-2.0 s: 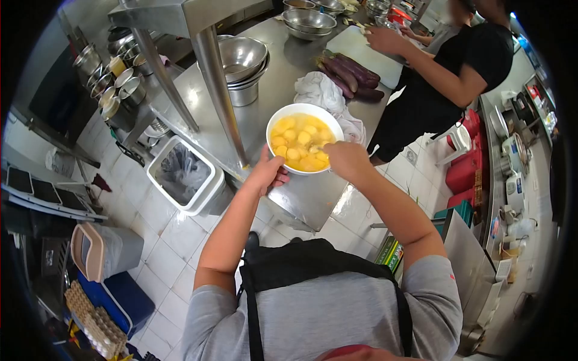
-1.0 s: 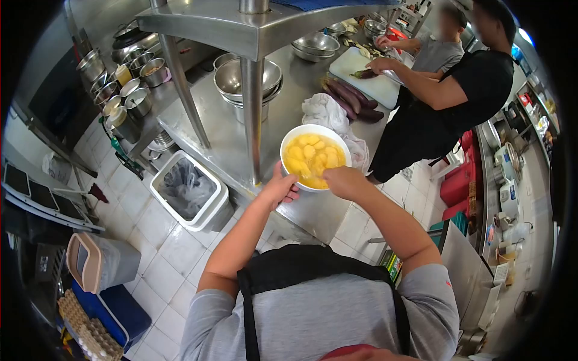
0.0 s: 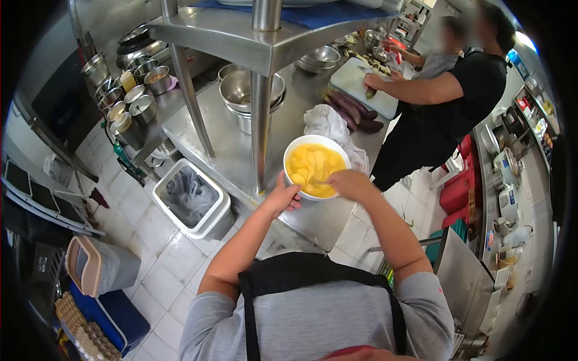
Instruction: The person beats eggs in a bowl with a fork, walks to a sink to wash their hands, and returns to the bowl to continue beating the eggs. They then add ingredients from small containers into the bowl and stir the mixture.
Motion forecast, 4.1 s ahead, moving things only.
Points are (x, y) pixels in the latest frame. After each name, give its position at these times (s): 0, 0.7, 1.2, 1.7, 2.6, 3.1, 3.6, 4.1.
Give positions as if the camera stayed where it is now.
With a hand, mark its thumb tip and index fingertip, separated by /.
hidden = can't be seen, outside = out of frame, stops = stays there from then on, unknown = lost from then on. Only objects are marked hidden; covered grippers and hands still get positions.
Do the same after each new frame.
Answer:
metal fork: (325, 182) (333, 171) (325, 182) (322, 179) (338, 174) (330, 176) (324, 183) (325, 175)
right hand: (333, 182)/(328, 183) (336, 182)/(336, 182) (338, 179)/(337, 178) (331, 180)/(329, 180) (345, 180)/(343, 180) (334, 181)/(334, 179) stops

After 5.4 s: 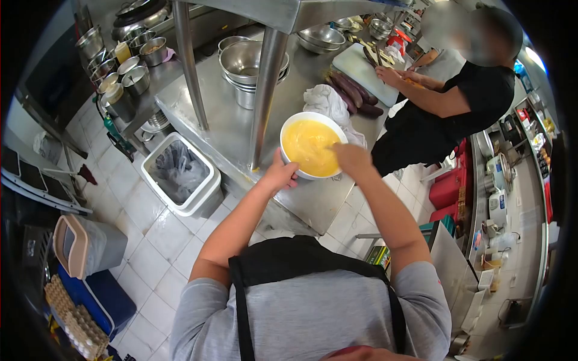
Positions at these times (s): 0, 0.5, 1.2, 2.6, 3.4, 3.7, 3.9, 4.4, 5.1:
metal fork: (331, 148) (334, 146) (337, 150) (323, 156) (330, 153) (321, 158) (323, 154) (317, 147) (337, 154)
left hand: (298, 165)/(281, 150) (297, 166)/(281, 151) (297, 166)/(280, 152) (297, 163)/(280, 149) (298, 166)/(280, 152) (296, 161)/(278, 147) (298, 162)/(279, 150) (222, 94)/(224, 81) (240, 82)/(265, 68)

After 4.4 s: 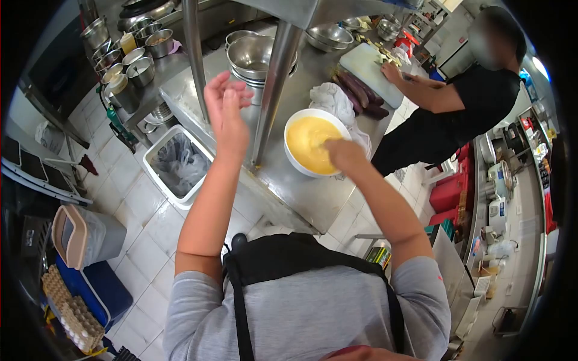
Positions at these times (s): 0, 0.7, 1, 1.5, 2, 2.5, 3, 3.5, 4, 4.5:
metal fork: (322, 145) (342, 154) (332, 147) (358, 128) (336, 160) (327, 160) (331, 153) (332, 155) (333, 147) (336, 150)
left hand: (231, 87)/(232, 75) (249, 76)/(275, 63) stops
right hand: (335, 156)/(333, 155) (344, 154)/(343, 155) (338, 156)/(338, 156) (385, 144)/(378, 136) (349, 161)/(345, 157) (335, 164)/(333, 160) (343, 153)/(340, 153) (347, 162)/(346, 159) (341, 157)/(340, 154) (346, 157)/(345, 156)

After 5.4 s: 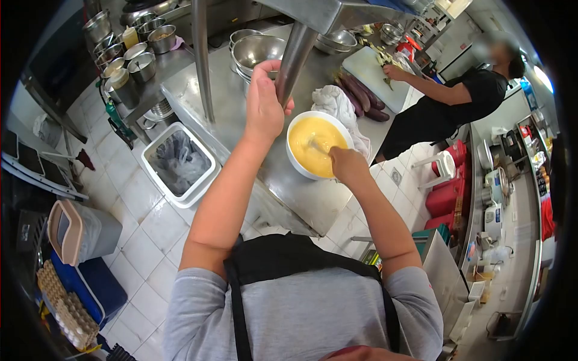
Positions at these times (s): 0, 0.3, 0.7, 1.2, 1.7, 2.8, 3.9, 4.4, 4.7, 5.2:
metal fork: (323, 150) (327, 161) (338, 153) (340, 152) (340, 161) (329, 161) (320, 106) (347, 135) (352, 151) (347, 157)
right hand: (337, 159)/(335, 157) (338, 163)/(336, 163) (345, 155)/(347, 158) (347, 154)/(347, 156) (349, 159)/(348, 161) (334, 162)/(332, 161) (340, 102)/(339, 103) (370, 139)/(368, 137) (362, 156)/(359, 154) (352, 159)/(350, 157)

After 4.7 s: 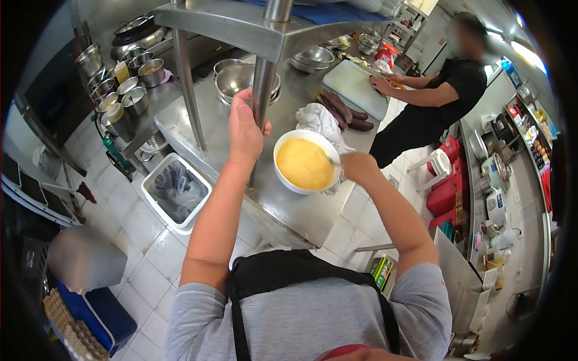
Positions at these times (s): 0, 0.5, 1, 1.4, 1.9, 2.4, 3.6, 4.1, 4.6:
metal fork: (336, 162) (332, 169) (318, 164) (308, 174) (320, 160) (326, 166) (330, 167) (329, 167) (315, 168)
right hand: (347, 166)/(344, 164) (337, 170)/(335, 168) (326, 170)/(322, 169) (320, 172)/(318, 171) (328, 163)/(327, 162) (336, 167)/(332, 169) (339, 166)/(338, 162) (334, 165)/(337, 157) (325, 172)/(322, 167)

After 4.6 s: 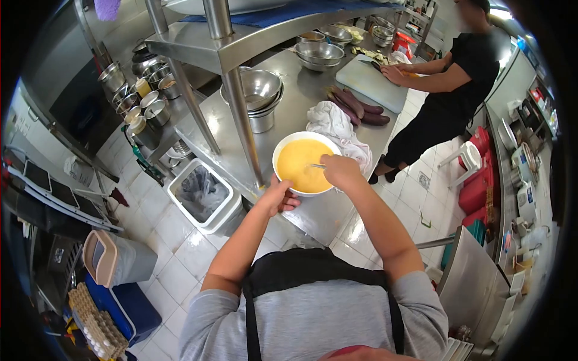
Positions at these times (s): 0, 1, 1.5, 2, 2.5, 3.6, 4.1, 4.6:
metal fork: (319, 166) (324, 154) (323, 157) (327, 163) (321, 162) (311, 176) (319, 164) (324, 163)
left hand: (293, 182)/(287, 178) (290, 190)/(265, 165) (296, 181)/(299, 150) (190, 295)/(233, 302) (246, 200)/(258, 173) (248, 140)/(250, 139) stops
right hand: (329, 170)/(326, 165) (343, 161)/(338, 158) (346, 166)/(341, 161) (341, 167)/(340, 166) (329, 166)/(330, 166) (318, 175)/(317, 175) (327, 167)/(324, 167) (333, 160)/(333, 160)

